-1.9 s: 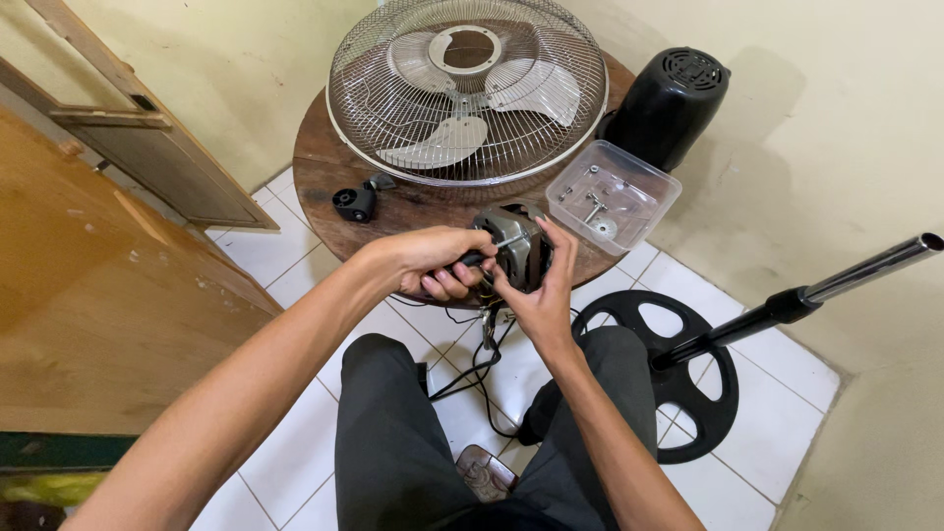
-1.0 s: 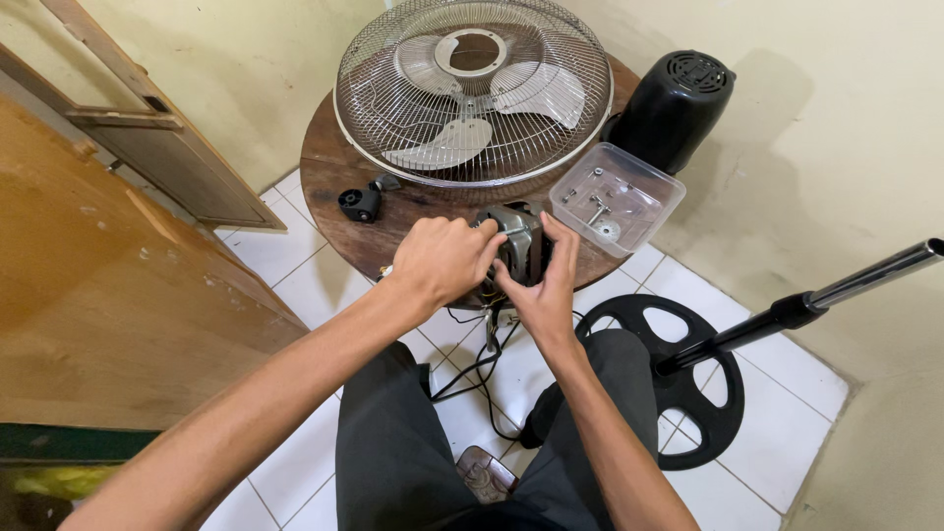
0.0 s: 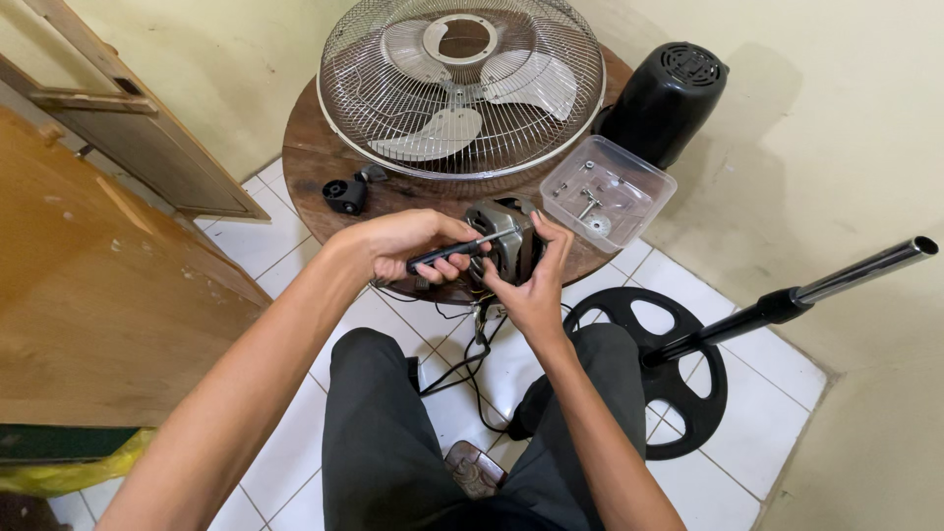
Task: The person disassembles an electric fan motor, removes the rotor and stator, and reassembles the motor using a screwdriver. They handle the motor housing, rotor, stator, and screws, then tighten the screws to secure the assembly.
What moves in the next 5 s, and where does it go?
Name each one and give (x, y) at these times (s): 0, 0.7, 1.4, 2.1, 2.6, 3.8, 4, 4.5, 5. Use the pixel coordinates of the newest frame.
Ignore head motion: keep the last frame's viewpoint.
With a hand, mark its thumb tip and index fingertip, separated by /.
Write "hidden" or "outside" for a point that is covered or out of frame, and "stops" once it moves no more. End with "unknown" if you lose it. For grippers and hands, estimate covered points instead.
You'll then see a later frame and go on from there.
black-handled screwdriver: (462, 248) (491, 233) (489, 222) (492, 221) (497, 217) (492, 235) (465, 255) (494, 229) (500, 225)
left hand: (475, 233)/(487, 251) (497, 229)/(481, 262) (483, 231)/(484, 237) (490, 222)/(484, 226) (495, 221)/(480, 219) (502, 231)/(481, 261) (493, 243)/(498, 260) (499, 222)/(485, 255) (497, 225)/(483, 231)
right hand: (488, 262)/(536, 217) (489, 260)/(537, 211) (486, 253)/(532, 203) (486, 255)/(530, 197) (486, 256)/(532, 198) (490, 268)/(531, 210) (488, 268)/(530, 209) (490, 262)/(531, 206) (487, 259)/(528, 199)

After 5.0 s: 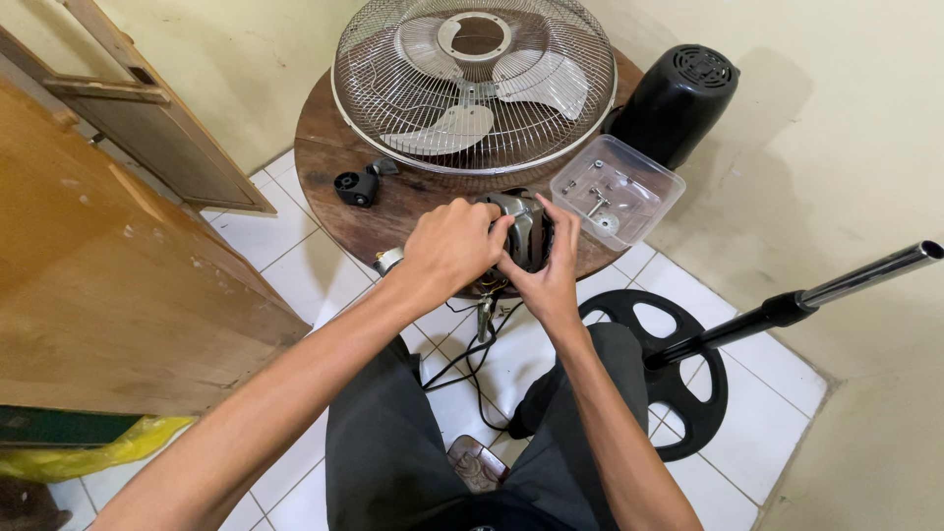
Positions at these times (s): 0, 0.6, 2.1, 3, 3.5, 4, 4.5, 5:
metal fan motor: (519, 232) (519, 231) (517, 228) (515, 229) (501, 231) (500, 227) (512, 215) (502, 219)
black-handled screwdriver: (510, 220) (504, 213) (505, 204) (493, 194) (406, 219) (408, 213) (417, 199) (410, 197)
left hand: (508, 220)/(493, 225) (506, 218)/(480, 222) (505, 207)/(477, 219) (507, 204)/(467, 197) (434, 258)/(389, 226) (412, 227)/(393, 199) (424, 210)/(405, 187) (420, 208)/(400, 190)
right hand: (496, 254)/(539, 195) (498, 252)/(535, 196) (496, 242)/(537, 190) (495, 240)/(542, 187) (502, 233)/(546, 187) (500, 233)/(546, 187) (524, 215)/(565, 189) (525, 203)/(550, 197)

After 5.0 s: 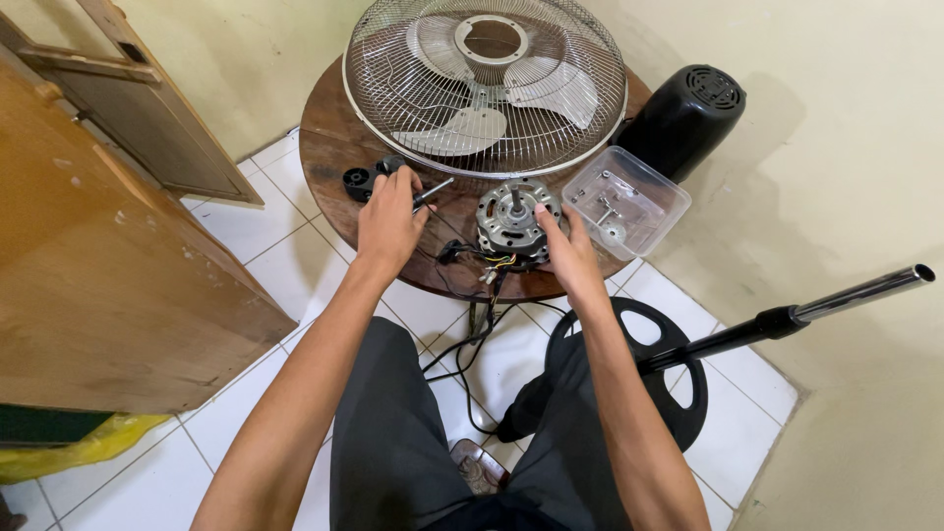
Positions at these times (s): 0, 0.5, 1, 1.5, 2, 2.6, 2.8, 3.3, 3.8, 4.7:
black-handled screwdriver: (423, 196) (424, 201) (434, 212) (480, 183) (621, 148) (606, 171) (613, 158) (557, 212) (485, 281) (473, 292)
small metal screw: hidden hidden hidden hidden hidden hidden (612, 193) (580, 228) (518, 290) (508, 298)
left hand: (432, 208)/(413, 189) (425, 214)/(416, 193) (430, 226)/(427, 200) (483, 199)/(479, 173) (610, 167)/(616, 143) (594, 187)/(595, 170) (606, 173)/(603, 156) (579, 222)/(574, 217) (509, 285)/(509, 286) (500, 288)/(497, 302)
right hand: (541, 208)/(561, 203) (550, 200)/(543, 200) (551, 214)/(544, 219) (531, 227)/(559, 193) (630, 227)/(623, 200) (609, 209)/(606, 197) (616, 204)/(620, 189) (584, 242)/(589, 222) (520, 301)/(525, 276) (510, 315)/(514, 279)

